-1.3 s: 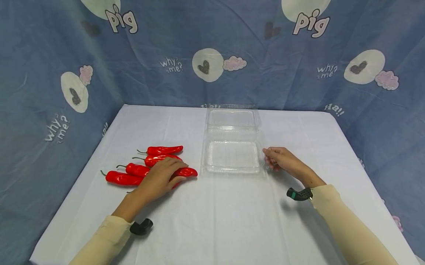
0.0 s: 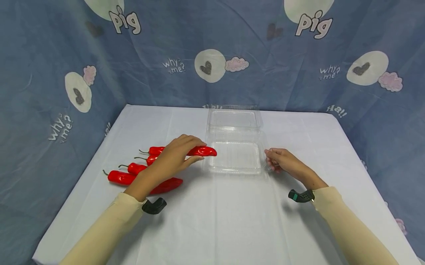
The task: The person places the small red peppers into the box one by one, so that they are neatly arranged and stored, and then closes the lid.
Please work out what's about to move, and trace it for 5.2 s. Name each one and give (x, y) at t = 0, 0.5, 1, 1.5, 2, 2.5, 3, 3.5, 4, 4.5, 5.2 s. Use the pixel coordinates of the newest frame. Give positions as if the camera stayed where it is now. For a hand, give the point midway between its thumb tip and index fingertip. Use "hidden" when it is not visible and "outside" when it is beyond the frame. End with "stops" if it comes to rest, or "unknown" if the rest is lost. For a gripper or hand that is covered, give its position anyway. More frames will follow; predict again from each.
red chili pepper: (199, 151) (222, 145) (232, 142) (236, 141) (241, 143) (239, 146) stops
left hand: (198, 152) (221, 147) (231, 145) (235, 144) (240, 146) (238, 148) (238, 148) (237, 145) (230, 139) (210, 134) (178, 139)

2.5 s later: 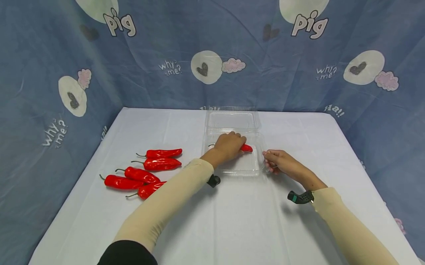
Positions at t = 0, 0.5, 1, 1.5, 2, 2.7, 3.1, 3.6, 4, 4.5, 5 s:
left hand: (236, 150) (235, 149) (235, 146) (227, 140) (207, 136) (175, 142) (162, 148) (163, 154) stops

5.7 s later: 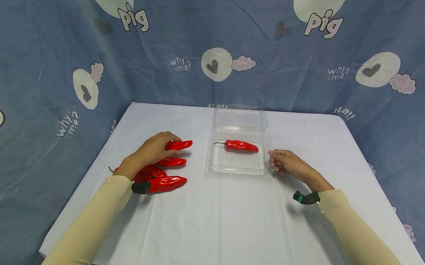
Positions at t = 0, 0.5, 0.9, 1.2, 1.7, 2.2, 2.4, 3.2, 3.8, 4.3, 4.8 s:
red chili pepper: (175, 146) (182, 143) (191, 144) (198, 145) (209, 143) (227, 146) (233, 147) (245, 152) (245, 153) stops
left hand: (174, 148) (180, 146) (190, 146) (197, 147) (207, 147) (224, 149) (230, 150) (240, 155) stops

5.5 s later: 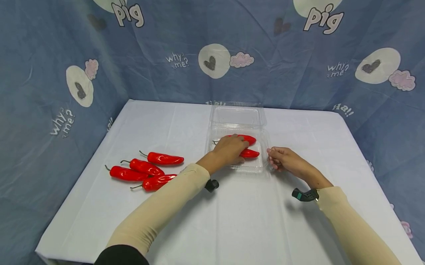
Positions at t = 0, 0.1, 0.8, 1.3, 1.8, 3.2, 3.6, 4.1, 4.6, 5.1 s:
left hand: (238, 155) (238, 154) (238, 155) (236, 154) (232, 151) (172, 154) (163, 157) (163, 160) (166, 162) (167, 163)

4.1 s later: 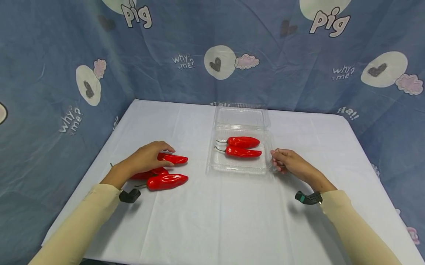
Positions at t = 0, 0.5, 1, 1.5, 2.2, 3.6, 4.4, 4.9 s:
red chili pepper: (169, 158) (170, 159) (170, 158) (170, 158) (173, 155) (198, 148) (232, 152) (239, 154)
left hand: (167, 159) (170, 162) (172, 163) (172, 162) (175, 159) (200, 152) (231, 156) (238, 158)

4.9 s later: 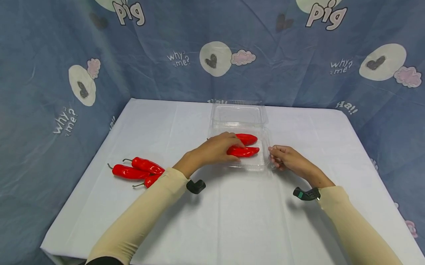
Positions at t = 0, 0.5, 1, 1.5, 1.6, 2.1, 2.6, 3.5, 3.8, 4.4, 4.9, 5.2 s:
red chili pepper: (236, 152) (243, 154) (243, 157) (243, 157) stops
left hand: (235, 156) (241, 158) (241, 159) (240, 161) (240, 162) (239, 162) (226, 158) (189, 154) (180, 155) (159, 161) (152, 169) (153, 168)

